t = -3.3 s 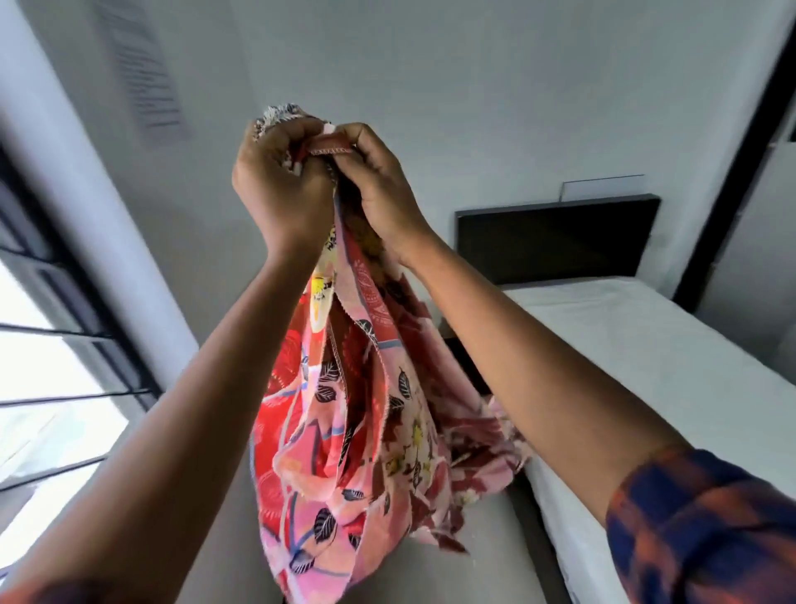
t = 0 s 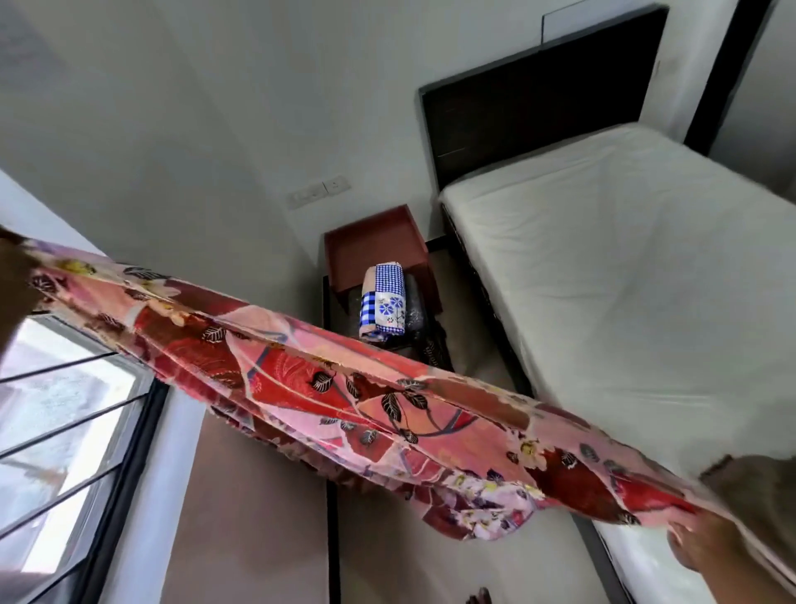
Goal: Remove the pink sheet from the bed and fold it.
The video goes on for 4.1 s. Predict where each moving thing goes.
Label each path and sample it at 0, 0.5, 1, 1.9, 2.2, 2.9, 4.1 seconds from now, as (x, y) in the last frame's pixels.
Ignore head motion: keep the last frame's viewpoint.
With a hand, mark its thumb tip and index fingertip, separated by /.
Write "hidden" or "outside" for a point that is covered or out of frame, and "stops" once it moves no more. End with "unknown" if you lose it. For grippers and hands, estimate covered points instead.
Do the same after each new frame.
pink floral sheet: hidden hidden (402, 433) (422, 440) (413, 415) (374, 373) (376, 381)

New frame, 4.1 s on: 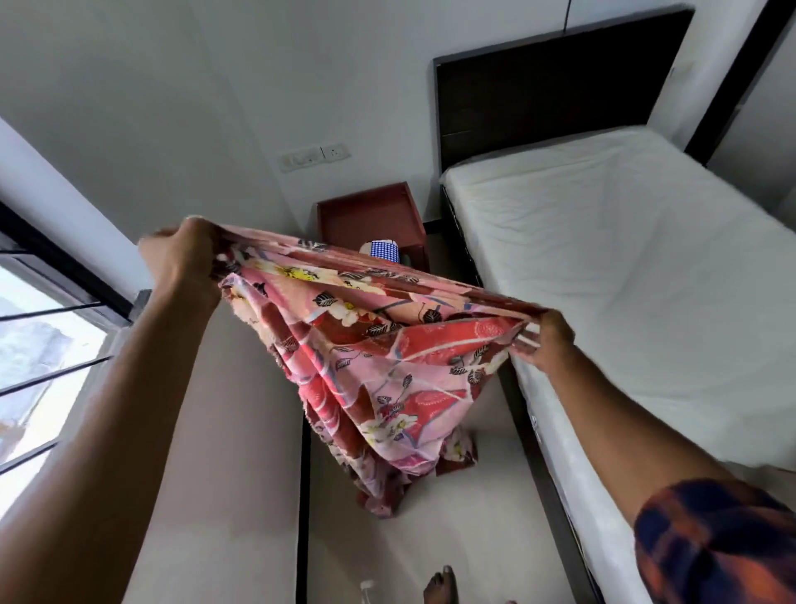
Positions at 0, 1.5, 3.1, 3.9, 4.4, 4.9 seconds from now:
pink floral sheet: (379, 361) (375, 313) (363, 349) (361, 328) (365, 380) (369, 431)
left hand: (214, 241)/(209, 234) (156, 231)/(158, 235) (201, 253)/(210, 268) (199, 258)/(203, 276) unknown
right hand: (534, 321)/(529, 319) (555, 159)/(559, 136) (496, 219)/(499, 218) (527, 194)/(528, 217) unknown

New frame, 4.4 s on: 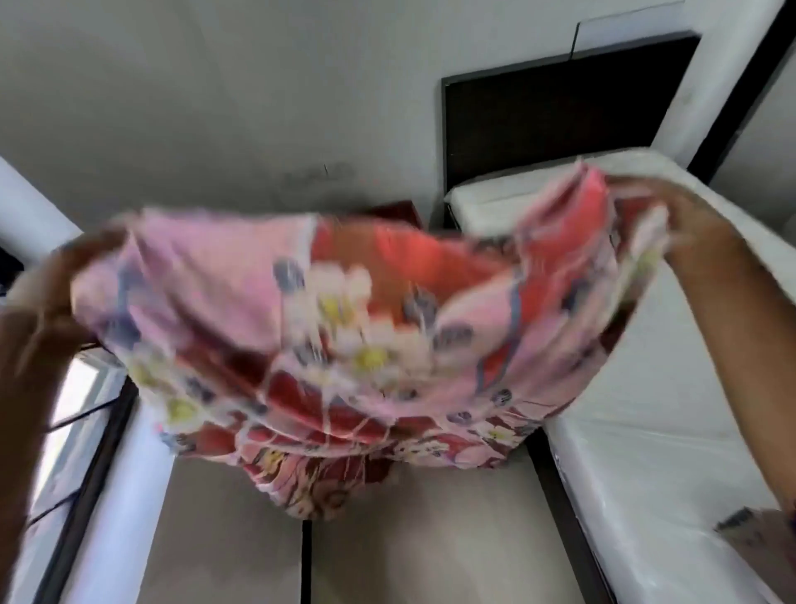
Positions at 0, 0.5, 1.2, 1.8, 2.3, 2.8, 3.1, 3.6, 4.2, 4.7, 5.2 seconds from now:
pink floral sheet: (393, 431) (396, 488) (402, 458) (431, 507) (446, 498) (442, 503) (456, 519) (460, 566) (444, 561) (431, 559) (436, 560)

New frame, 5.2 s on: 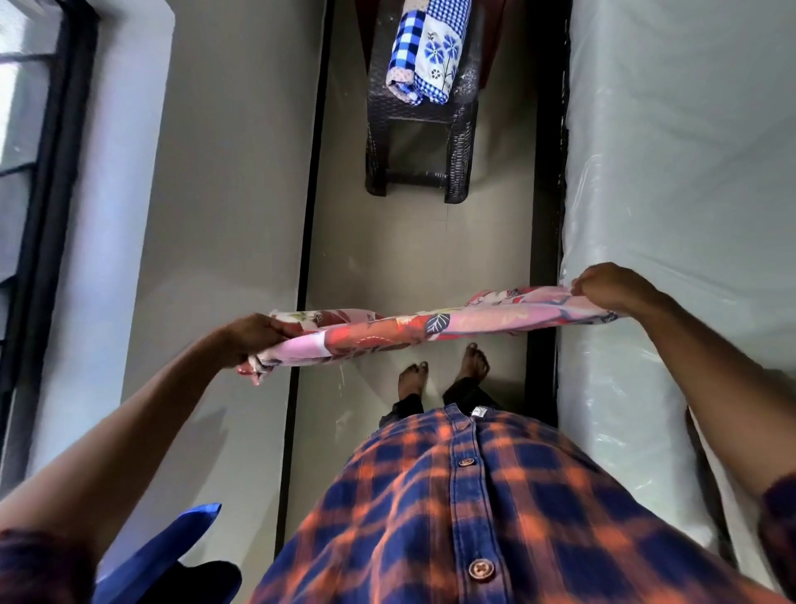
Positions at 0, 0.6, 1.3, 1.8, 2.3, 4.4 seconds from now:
pink floral sheet: (429, 326) (431, 347) (437, 356) (469, 214) outside outside
left hand: (288, 344)/(298, 349) (291, 358)/(290, 344) (291, 388)/(299, 361) (301, 75)/(297, 72) outside (682, 34)/(676, 44)
right hand: (574, 290)/(575, 296) (597, 337)/(576, 321) (612, 382)/(579, 350) (752, 171)/(751, 166) outside outside

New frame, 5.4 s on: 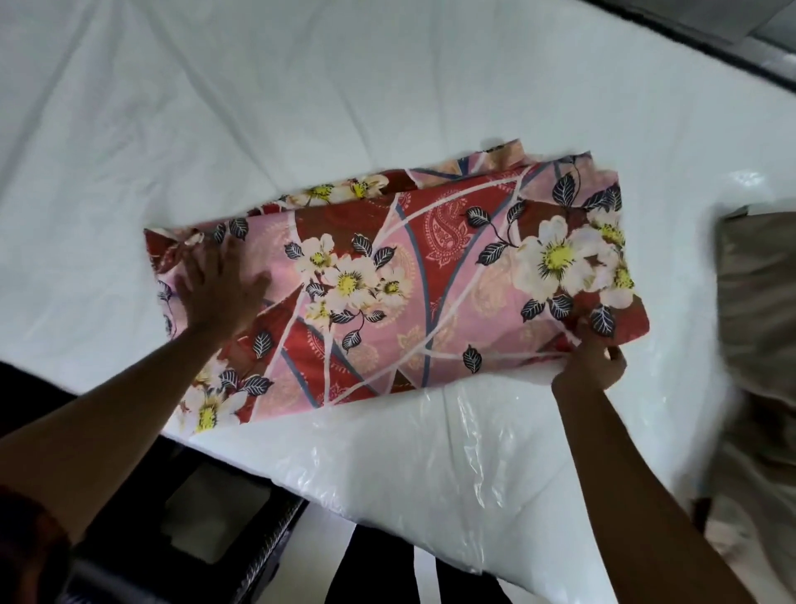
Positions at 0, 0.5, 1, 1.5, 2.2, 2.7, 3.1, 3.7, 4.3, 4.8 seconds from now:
pink floral sheet: (398, 286) (396, 286) (307, 301) (281, 314) (267, 324) (189, 340) (196, 334) (215, 341) (691, 587) outside
left hand: (268, 275)/(234, 241) (394, 251)/(380, 221) (229, 273)/(216, 244) (183, 328)/(154, 307) (251, 301)/(247, 287) (128, 343)/(151, 348) (142, 338)/(158, 337) (171, 332)/(134, 318) outside/(664, 556) outside
right hand: (582, 316)/(602, 338) (567, 265)/(571, 261) (234, 379)/(199, 314) (297, 348)/(298, 325) (308, 313)/(328, 267) (118, 397)/(132, 343) (199, 373)/(251, 330) (237, 394)/(258, 354) outside/(648, 603) outside

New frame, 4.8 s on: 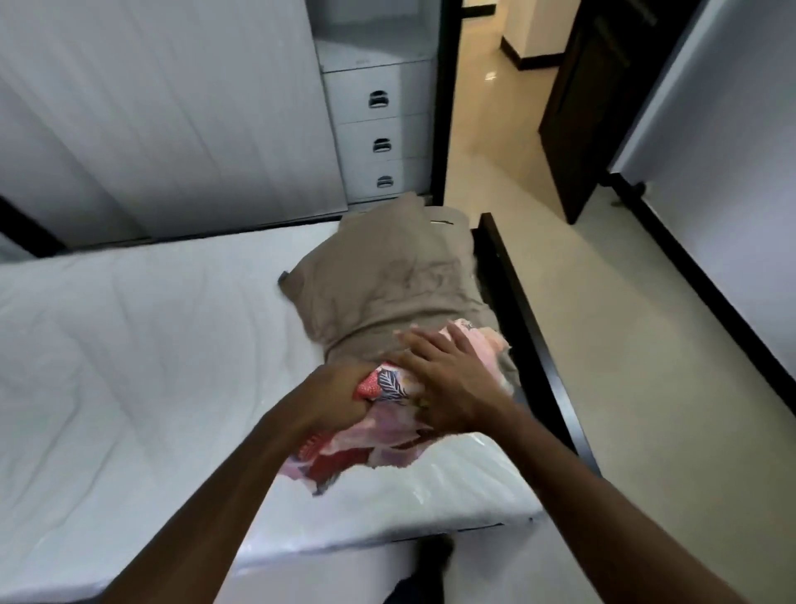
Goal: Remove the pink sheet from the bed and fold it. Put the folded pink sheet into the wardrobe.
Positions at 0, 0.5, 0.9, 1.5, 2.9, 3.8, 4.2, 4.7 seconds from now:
pink floral sheet: (392, 408) (553, 321) (617, 276) (607, 164) outside outside outside outside
left hand: (370, 401)/(390, 362) (507, 317)/(531, 290) (586, 273)/(589, 255) (584, 166)/(578, 149) outside outside outside (442, 131)/(441, 123)
right hand: (420, 415)/(384, 353) (585, 310)/(569, 291) (631, 265)/(623, 251) (619, 147)/(609, 142) outside outside outside (432, 102)/(438, 104)

